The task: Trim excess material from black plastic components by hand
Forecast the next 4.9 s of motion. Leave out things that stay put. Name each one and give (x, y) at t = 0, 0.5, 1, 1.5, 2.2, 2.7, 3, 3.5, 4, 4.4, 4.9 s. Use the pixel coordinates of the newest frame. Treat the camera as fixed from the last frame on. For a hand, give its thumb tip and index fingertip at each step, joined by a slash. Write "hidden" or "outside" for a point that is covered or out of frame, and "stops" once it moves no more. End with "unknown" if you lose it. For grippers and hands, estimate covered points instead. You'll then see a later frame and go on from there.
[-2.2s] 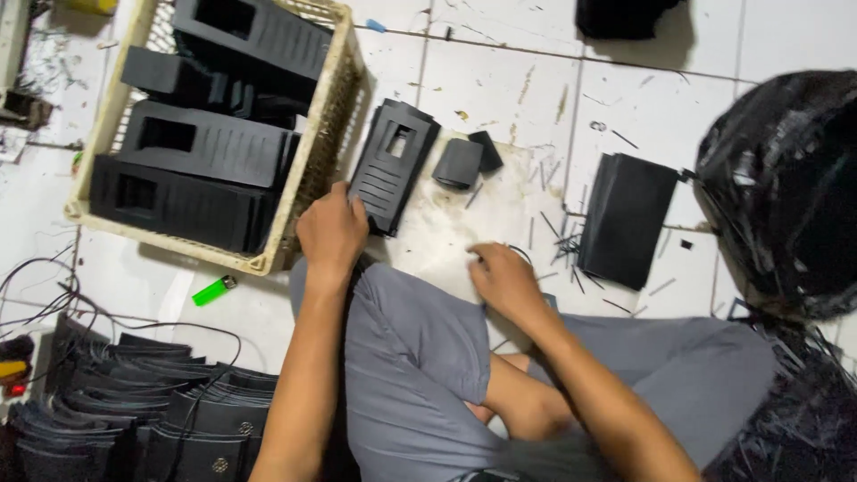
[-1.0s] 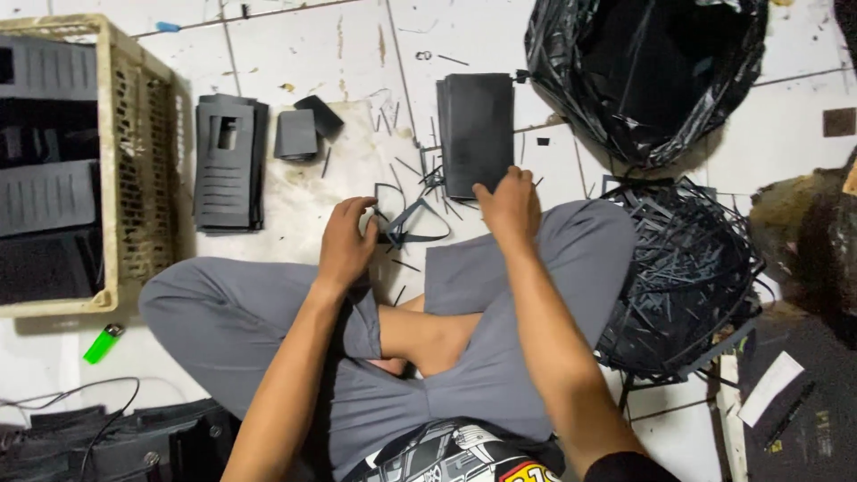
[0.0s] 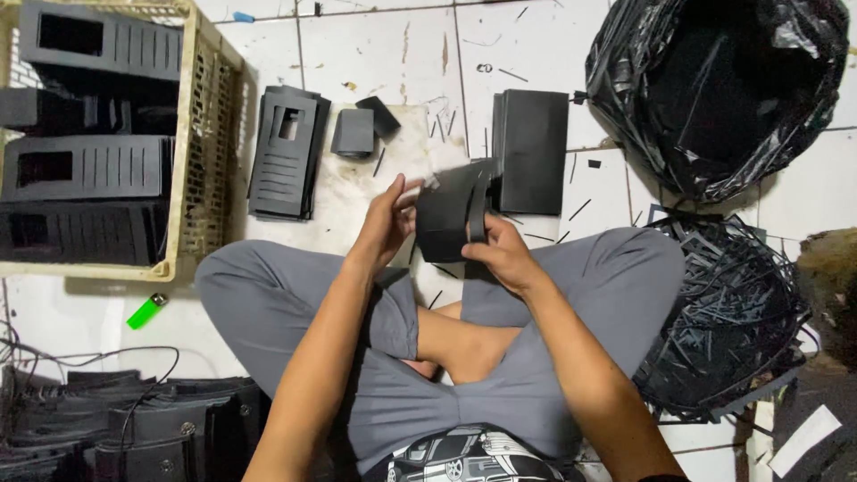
black plastic die-cut sheet: (451, 212) (451, 218) (442, 231) (436, 248) (458, 272) (454, 267) (456, 245) (438, 239) (428, 235) (456, 213) (443, 205)
small black rectangular cutout: hidden hidden (469, 191) (359, 129) stops
left hand: (400, 176)/(423, 183) (430, 209)/(433, 194) (422, 206)/(434, 197) (411, 207)/(421, 203) (449, 228)/(455, 212) (449, 236)/(452, 232) (431, 208)/(434, 204) (446, 217)/(437, 224) (385, 180)/(411, 190) (393, 191)/(390, 180) (435, 208)/(423, 221)
right hand: (458, 258)/(464, 237) (464, 210)/(507, 170) (480, 193)/(475, 189) (359, 136)/(368, 103) (470, 227)/(470, 205) (465, 218)/(462, 216) (467, 206)/(456, 206) (452, 211)/(461, 227) (446, 235)/(443, 216) (480, 202)/(476, 187) (478, 189)/(471, 177)

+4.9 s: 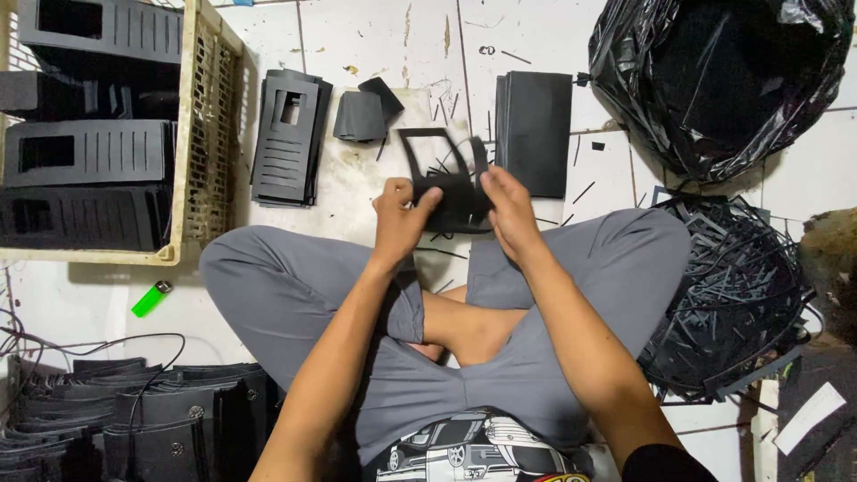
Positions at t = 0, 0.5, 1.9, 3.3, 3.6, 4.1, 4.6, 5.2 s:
black plastic die-cut sheet: (446, 191) (410, 188) (452, 195) (454, 191) (461, 198) (453, 198) stops
black plastic border trim strip: (479, 163) (451, 164) (430, 242) stops
left hand: (438, 193)/(426, 207) (388, 170)/(399, 187) (436, 188)/(441, 192) (440, 188)/(442, 193) (457, 198)/(457, 197) (448, 196)/(446, 196) (431, 181)/(429, 178) (439, 193)/(438, 199)
right hand: (481, 173)/(474, 162) (455, 194)/(443, 205) (471, 196)/(470, 189) (467, 189)/(465, 190) (474, 194)/(473, 194) (461, 196)/(461, 201) (463, 192)/(461, 188) (449, 199)/(458, 200)

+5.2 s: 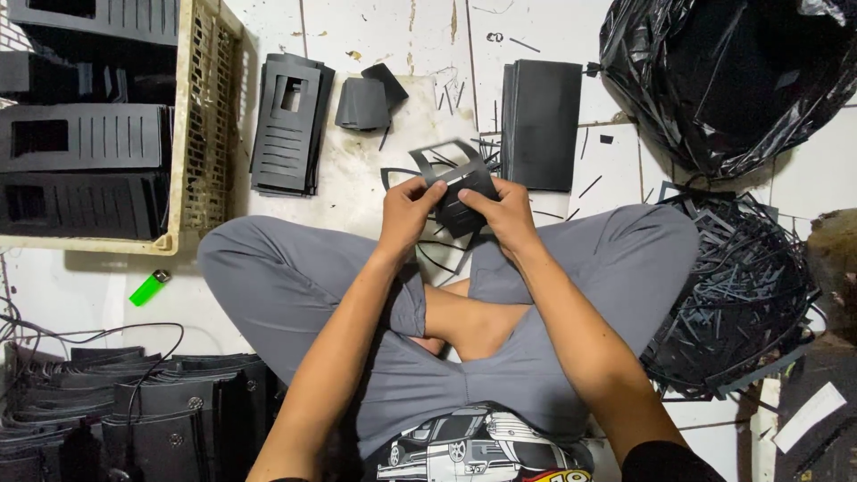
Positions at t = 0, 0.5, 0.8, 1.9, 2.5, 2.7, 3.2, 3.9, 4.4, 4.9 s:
left hand: (444, 187)/(443, 193) (444, 186)/(443, 195) (452, 188)/(451, 190) (436, 174)/(442, 192) (438, 175)/(440, 193) (450, 186)/(443, 196) (454, 196)/(452, 197) (435, 178)/(438, 159) (451, 185)/(447, 182) (440, 184)/(442, 187)
right hand: (455, 193)/(465, 195) (460, 194)/(463, 203) (469, 191)/(469, 196) (469, 188)/(462, 182) (451, 193)/(455, 184) (454, 193)/(457, 185) (464, 188)/(466, 191) (471, 185)/(468, 173) (453, 194)/(459, 192) (446, 200)/(451, 199)

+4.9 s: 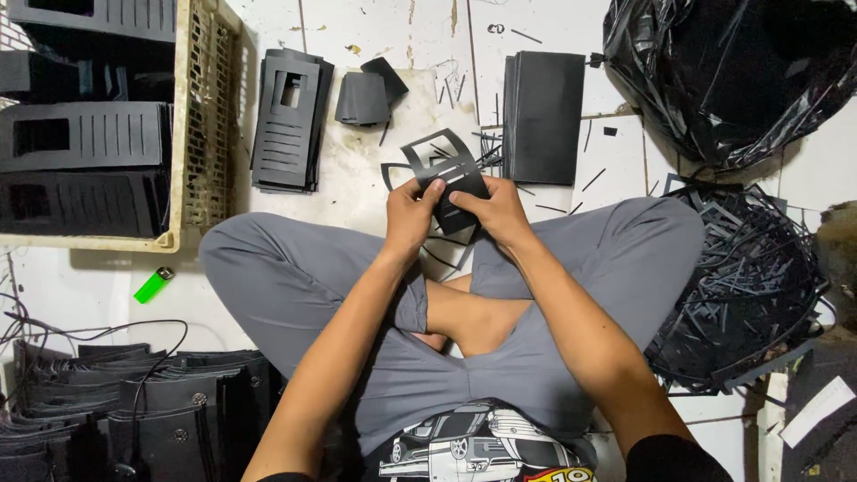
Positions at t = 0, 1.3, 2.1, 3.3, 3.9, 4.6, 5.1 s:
left hand: (441, 182)/(443, 185) (446, 177)/(442, 183) (438, 173)/(437, 171) (446, 186)/(448, 179) (434, 179)/(436, 171) (427, 178)/(426, 166) (431, 182)/(431, 172)
right hand: (446, 197)/(451, 197) (459, 184)/(460, 179) (456, 185)/(469, 160) (456, 184)/(457, 186) (501, 162)/(500, 156) (448, 186)/(449, 179) (447, 192)/(450, 183)

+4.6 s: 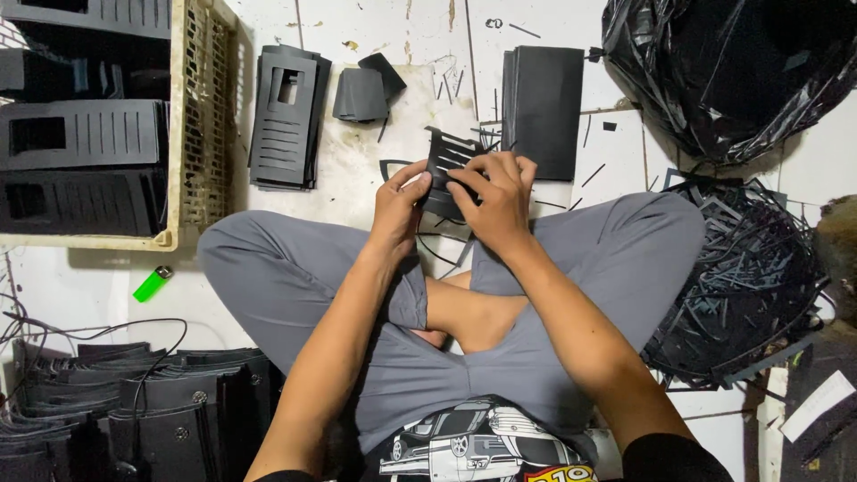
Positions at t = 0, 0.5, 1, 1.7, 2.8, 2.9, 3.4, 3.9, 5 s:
left hand: (427, 174)/(427, 162) (431, 178)/(432, 168) (434, 171)/(436, 169) (450, 184)/(444, 189) (456, 182)/(452, 180) (455, 182)/(453, 181) (446, 173)/(445, 171) (438, 170)/(440, 168) (446, 175)/(433, 158)
right hand: (449, 182)/(450, 176) (448, 189)/(451, 179) (466, 178)/(467, 177) (462, 175)/(463, 174) (461, 184)/(464, 181) (464, 184)/(466, 186) (463, 179)/(461, 176) (463, 182)/(464, 173) (461, 183)/(464, 168)

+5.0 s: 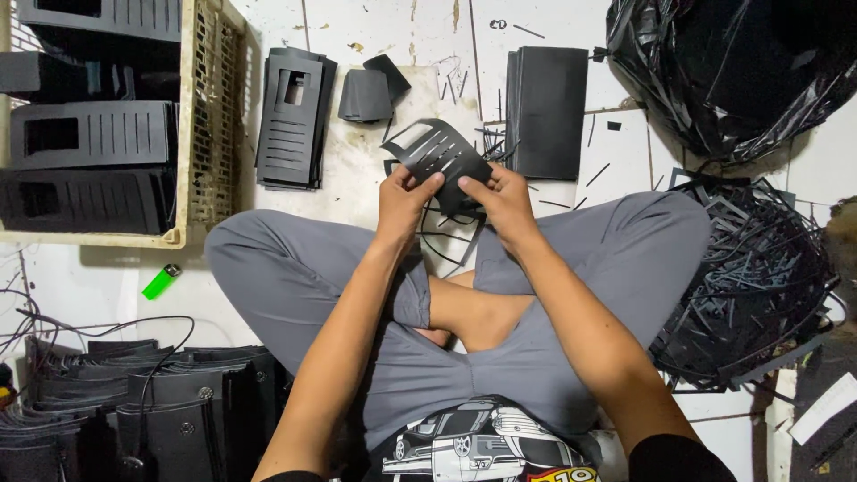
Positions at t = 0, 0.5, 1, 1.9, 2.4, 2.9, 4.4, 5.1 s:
left hand: (446, 175)/(433, 158) (455, 186)/(445, 168) (441, 174)/(432, 158) (455, 178)/(453, 177) (457, 178)/(458, 181) (445, 175)/(446, 177) (448, 190)/(442, 154) (429, 195)/(428, 168)
right hand: (461, 183)/(464, 168) (466, 187)/(466, 182) (464, 182)/(461, 177) (466, 191)/(463, 202) (475, 187)/(469, 188) (470, 179)/(470, 187) (500, 163)/(487, 162) (479, 176)/(494, 135)

